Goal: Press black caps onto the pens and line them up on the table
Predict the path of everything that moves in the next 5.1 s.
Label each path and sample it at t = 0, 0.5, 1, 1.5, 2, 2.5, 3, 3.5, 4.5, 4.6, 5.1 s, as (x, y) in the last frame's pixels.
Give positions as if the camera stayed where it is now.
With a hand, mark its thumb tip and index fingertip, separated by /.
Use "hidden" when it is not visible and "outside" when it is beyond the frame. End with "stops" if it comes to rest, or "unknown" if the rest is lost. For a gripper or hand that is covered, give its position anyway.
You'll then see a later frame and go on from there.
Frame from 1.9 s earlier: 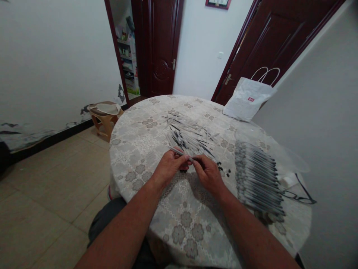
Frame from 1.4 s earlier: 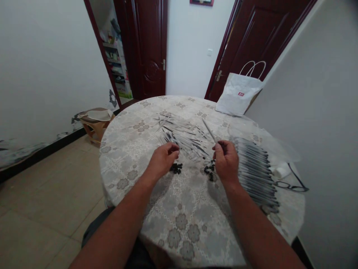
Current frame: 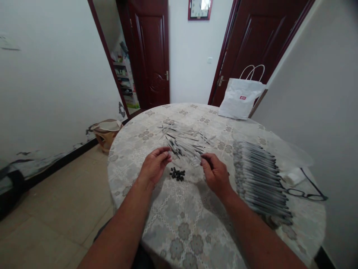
translucent gray pen: (191, 152) (183, 158) (182, 159) (180, 161) (178, 162) (179, 162) (185, 167) (260, 157) hidden hidden hidden
clear pen cap: (169, 153) (166, 152) (167, 154) (166, 155) (165, 156) (168, 156) (178, 161) hidden hidden hidden hidden
left hand: (170, 153)/(169, 149) (166, 154)/(164, 150) (166, 154)/(165, 153) (165, 152)/(162, 152) (166, 154)/(164, 154) (168, 153)/(167, 153) (181, 161)/(178, 159) (173, 156)/(172, 156) (164, 153)/(162, 154) (162, 153)/(160, 154) (156, 152)/(154, 152)
right hand: (203, 162)/(201, 157) (197, 167)/(194, 164) (196, 167)/(193, 165) (194, 170)/(191, 166) (190, 171)/(186, 167) (190, 167)/(189, 169) (192, 173)/(190, 173) (262, 157)/(259, 156) (216, 160)/(214, 159) (206, 160)/(205, 159) (181, 166)/(183, 165)

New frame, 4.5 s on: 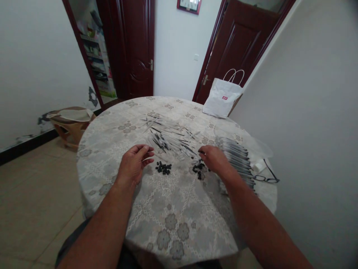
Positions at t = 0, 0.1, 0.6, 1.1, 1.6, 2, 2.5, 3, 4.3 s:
translucent gray pen: hidden hidden (161, 156) (157, 155) (144, 150) (143, 150) (142, 150) (142, 151) (160, 154)
thin black ink refill: hidden hidden hidden hidden hidden (162, 150) (164, 161) (163, 161) (177, 145)
left hand: (150, 147)/(148, 148) (148, 147)/(146, 147) (141, 146)/(139, 146) (155, 149)/(155, 151) (147, 147)/(146, 149) (147, 147)/(147, 149) (145, 147)/(146, 150) (147, 147)/(147, 151) (159, 152)/(159, 154)
right hand: (201, 154)/(199, 153) (192, 153)/(191, 153) (167, 160)/(169, 159) (167, 157)/(166, 158) (173, 157)/(173, 157) (171, 156)/(172, 156) (174, 171)/(176, 172) (176, 172)/(177, 173) (187, 152)/(185, 151)

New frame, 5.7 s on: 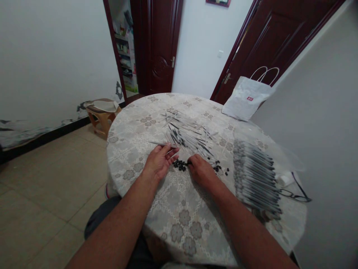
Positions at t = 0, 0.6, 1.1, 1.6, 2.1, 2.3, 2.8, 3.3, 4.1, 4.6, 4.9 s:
translucent gray pen: (163, 146) (172, 149) (175, 150) (176, 151) (175, 151) (175, 151) (176, 151) (177, 152) (180, 153) (181, 153) (183, 156)
small black end cap: (187, 163) (191, 155) (189, 156) (190, 156) (190, 157) (190, 156) (190, 158) (191, 158) hidden hidden hidden
left hand: (171, 145)/(170, 146) (181, 150)/(178, 149) (184, 152)/(180, 150) (185, 154)/(182, 152) (186, 155)/(182, 153) (186, 154)/(182, 153) (186, 155)/(182, 153) (187, 156)/(183, 154) (185, 152)/(183, 154) stops
right hand: (190, 164)/(188, 164) (192, 157)/(192, 155) (191, 158)/(191, 156) (191, 157)/(190, 158) (192, 158)/(190, 162) (193, 159)/(191, 159) (192, 160)/(192, 159) (193, 161)/(191, 161) (195, 159)/(194, 168) (196, 158)/(192, 161) (192, 162)/(189, 163)

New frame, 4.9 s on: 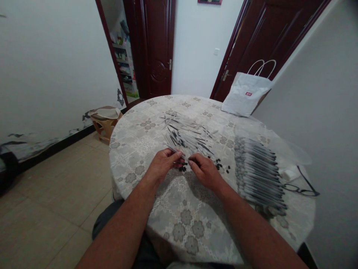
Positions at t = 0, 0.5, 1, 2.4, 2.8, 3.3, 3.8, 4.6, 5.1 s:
translucent gray pen: (181, 156) (214, 130) (221, 129) (193, 152) (192, 152) (191, 154) (194, 156) (261, 157) hidden
clear pen cap: hidden hidden hidden (174, 140) (178, 143) (178, 146) (188, 150) hidden hidden
left hand: (182, 152)/(182, 155) (177, 148)/(175, 147) (199, 160)/(201, 158) (175, 140)/(174, 139) (179, 143)/(178, 141) (181, 144)/(179, 143) (191, 148)/(189, 148) (184, 145)/(181, 146) (179, 143)/(177, 144)
right hand: (191, 162)/(188, 163) (222, 142)/(222, 142) (231, 144)/(230, 143) (208, 165)/(204, 160) (206, 165)/(202, 160) (205, 165)/(201, 160) (202, 165)/(200, 167) (266, 158)/(263, 158) (236, 156)/(233, 154)

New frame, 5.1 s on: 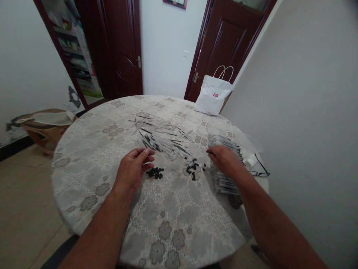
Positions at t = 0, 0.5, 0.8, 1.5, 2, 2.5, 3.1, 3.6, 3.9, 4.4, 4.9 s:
translucent gray pen: hidden (162, 149) (156, 153) (146, 156) (145, 156) (141, 154) (146, 158) (150, 163) (137, 155) (141, 157) (146, 158)
thin black ink refill: hidden hidden hidden (182, 147) (182, 149) (164, 159) (164, 162) (161, 164) hidden hidden hidden
small black end cap: hidden hidden hidden hidden hidden hidden hidden hidden (162, 171) (165, 163) (164, 161)
left hand: (151, 150)/(149, 152) (140, 150)/(138, 149) (150, 153)/(149, 152) (151, 155)/(150, 155) (150, 153)/(149, 155) (145, 151)/(144, 155) (152, 154)/(152, 156) (156, 158)/(155, 160) (141, 152)/(142, 154) (148, 156)/(147, 156) (155, 158)/(153, 157)
right hand: (210, 154)/(207, 153) (167, 151)/(170, 150) (166, 153)/(168, 153) (191, 152)/(191, 152) (191, 156)/(191, 156) (174, 168)/(172, 167) (174, 168)/(170, 166) (166, 162)/(167, 163) (165, 170)/(163, 167) (165, 165)/(166, 163) (166, 164)/(167, 162)

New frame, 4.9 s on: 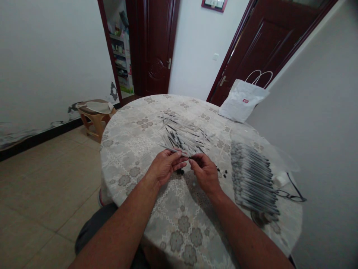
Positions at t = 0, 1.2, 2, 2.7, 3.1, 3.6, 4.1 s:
translucent gray pen: (175, 152) (177, 155) (179, 155) (178, 156) (180, 156) (194, 152) (210, 139)
left hand: (183, 153)/(181, 152) (186, 156)/(183, 156) (186, 158)/(184, 158) (187, 157)/(184, 158) (189, 157)/(186, 161) (174, 150)/(174, 149) (196, 158)/(198, 154)
right hand: (191, 160)/(192, 159) (192, 163)/(192, 161) (195, 162)/(192, 170) (193, 163)/(192, 165) (191, 165)/(189, 163) (207, 156)/(204, 155) (217, 152)/(213, 150)

